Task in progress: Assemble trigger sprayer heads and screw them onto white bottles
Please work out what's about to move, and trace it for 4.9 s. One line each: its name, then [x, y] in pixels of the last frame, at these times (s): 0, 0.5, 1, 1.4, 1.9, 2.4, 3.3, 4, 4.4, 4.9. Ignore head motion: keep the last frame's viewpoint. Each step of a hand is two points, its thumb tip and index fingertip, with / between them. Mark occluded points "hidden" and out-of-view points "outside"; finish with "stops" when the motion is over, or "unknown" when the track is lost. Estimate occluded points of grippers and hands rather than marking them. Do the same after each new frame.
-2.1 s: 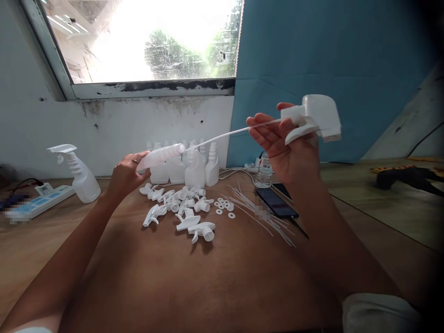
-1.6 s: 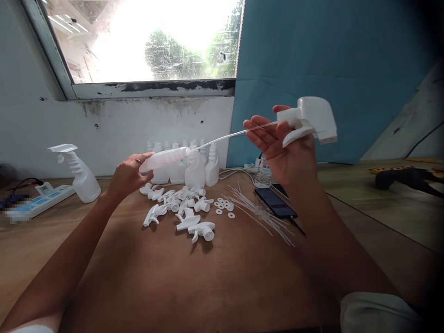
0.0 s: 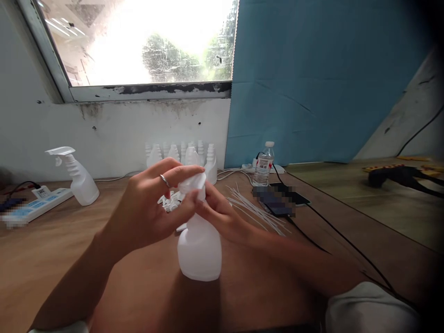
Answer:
left hand: [194, 192]/[207, 174] [189, 183]/[189, 186] [188, 181]/[189, 183] [182, 181]/[188, 180] [182, 188]/[192, 185] [182, 190]/[186, 190] [183, 195]/[183, 198] [183, 196]/[185, 199] [184, 198]/[186, 199] [186, 198]/[186, 200]
right hand: [195, 200]/[187, 194] [202, 200]/[190, 205] [199, 205]/[191, 202] [203, 201]/[188, 207] [195, 211]/[184, 210] [191, 217]/[186, 221] [193, 219]/[189, 207] [199, 214]/[185, 209] [196, 217]/[186, 208] [192, 219]/[185, 218]

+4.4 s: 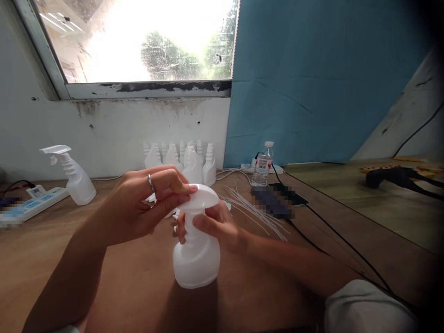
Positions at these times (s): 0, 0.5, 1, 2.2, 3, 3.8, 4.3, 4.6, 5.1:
white plastic bottle: [196, 257] [196, 259] [196, 259] [106, 170] [96, 182] stops
white trigger sprayer with tube: [199, 197] hidden [192, 199] [60, 139] [73, 151] stops
white trigger sprayer head: hidden hidden hidden [201, 232] [201, 232] [205, 233] [207, 243] [205, 237] [207, 241]
small white ring washer: hidden hidden hidden [229, 216] [229, 216] [229, 216] [223, 223] [216, 223] [209, 237]
left hand: [183, 199]/[185, 201] [185, 200]/[185, 202] [173, 186]/[187, 179] [109, 181]/[96, 175] [100, 180]/[78, 181] [203, 248]/[214, 237] [204, 252]/[214, 243] [203, 244]/[208, 232] [203, 248]/[206, 234]
right hand: [196, 220]/[185, 209] [191, 222]/[184, 220] [186, 239]/[172, 225] [270, 173]/[269, 165] [258, 186]/[258, 176] [230, 217]/[225, 216] [223, 221]/[223, 225] [224, 226]/[218, 226] [218, 244]/[209, 240]

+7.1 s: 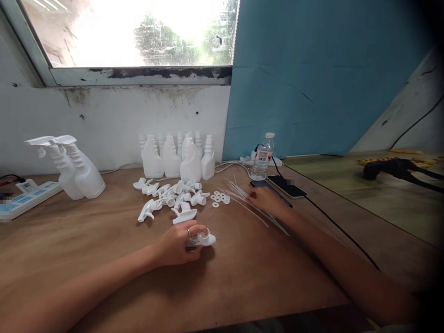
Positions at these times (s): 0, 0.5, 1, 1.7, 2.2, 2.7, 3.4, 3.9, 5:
white trigger sprayer head: [202, 239] [203, 236] [203, 236] [204, 237] [204, 237] [202, 237] [213, 203] [293, 93] [339, 72]
thin white dip tube: hidden [240, 165] [257, 207] [262, 213] [243, 206] [224, 211] [216, 142] [231, 124] [246, 128]
left hand: [198, 245]/[206, 233] [199, 246]/[205, 227] [199, 246]/[205, 225] [200, 247]/[207, 226] [201, 248]/[207, 227] [200, 248]/[204, 228] [197, 188]/[193, 175] [196, 149]/[188, 142] [199, 163]/[197, 147]

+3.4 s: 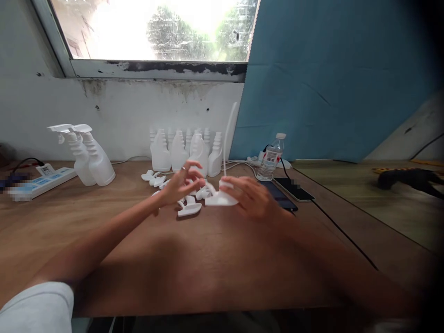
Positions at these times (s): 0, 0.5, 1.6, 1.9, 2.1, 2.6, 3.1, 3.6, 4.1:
white plastic bottle: [198, 154] [198, 159] [195, 160] [208, 202] [213, 207] [213, 209] [212, 211] [205, 214] [204, 213]
white trigger sprayer head: [221, 198] [313, 90] [359, 77] [293, 112] [246, 137] [222, 154] [213, 158] [211, 161] [208, 161]
thin white dip tube: [228, 139] [244, 121] [260, 126] [248, 141] [233, 160] hidden hidden hidden hidden
left hand: [205, 183]/[201, 170] [205, 146]/[197, 139] [209, 158]/[208, 143] [227, 185]/[218, 171] [228, 198]/[222, 180] [202, 181]/[212, 158] [209, 155]/[211, 148] [205, 157]/[203, 155] [204, 158]/[197, 157]
right hand: [231, 196]/[220, 191] [295, 107]/[293, 104] [347, 101]/[337, 88] [277, 130]/[278, 118] [243, 154]/[243, 137] [223, 173]/[217, 149] [212, 172]/[207, 154] [207, 176]/[202, 189] [207, 176]/[203, 187]

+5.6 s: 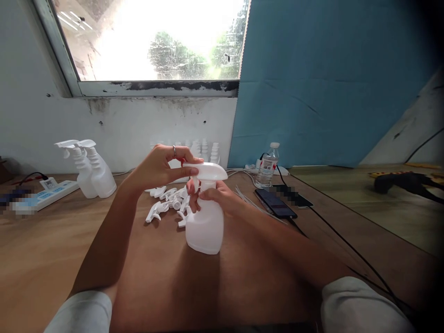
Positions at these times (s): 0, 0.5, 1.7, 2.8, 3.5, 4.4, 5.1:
white plastic bottle: [205, 225] [194, 216] [114, 180] stops
white trigger sprayer head: [207, 173] [191, 159] [94, 146] stops
white trigger sprayer head: hidden hidden hidden hidden [181, 196] [207, 240] [209, 251]
small white ring washer: hidden hidden hidden hidden [227, 204] [213, 223] hidden
left hand: [200, 171]/[196, 170] [179, 158]/[181, 148] [95, 149]/[87, 140] [99, 124]/[100, 119] [184, 197]/[191, 194] [208, 235]/[210, 225] [206, 243]/[212, 243]
right hand: [200, 196]/[193, 191] [204, 188]/[192, 168] [325, 116]/[329, 118] [263, 149]/[260, 152] [231, 206]/[225, 207] [223, 226]/[215, 227] [220, 240]/[216, 242]

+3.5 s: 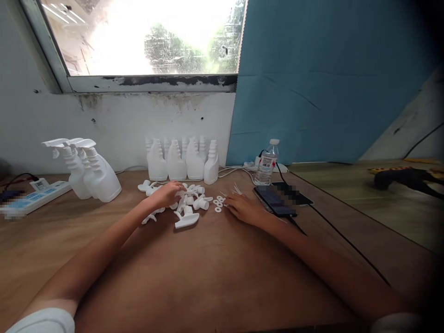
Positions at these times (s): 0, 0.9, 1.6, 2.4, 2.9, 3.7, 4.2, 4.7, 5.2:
white trigger sprayer head: [178, 196] [203, 243] [206, 254] [207, 249] [210, 251] stops
small white ring washer: [225, 203] [210, 226] hidden hidden hidden hidden hidden hidden hidden
thin white dip tube: hidden hidden hidden hidden [257, 213] [230, 187] [238, 194] [235, 204] [233, 207]
left hand: [181, 197]/[188, 194] [205, 238]/[207, 227] [203, 246]/[210, 246] [200, 245]/[207, 235] [203, 247]/[214, 240] [208, 249]/[217, 242] [207, 249]/[215, 246] [208, 249]/[216, 244] [192, 216]/[198, 208]
right hand: [230, 206]/[223, 206] [220, 229]/[212, 229] [217, 243]/[213, 245] [234, 195]/[228, 196] [251, 209]/[254, 212] [220, 219]/[221, 222] [221, 226]/[218, 229] [217, 230]/[222, 242] [215, 236]/[213, 241]

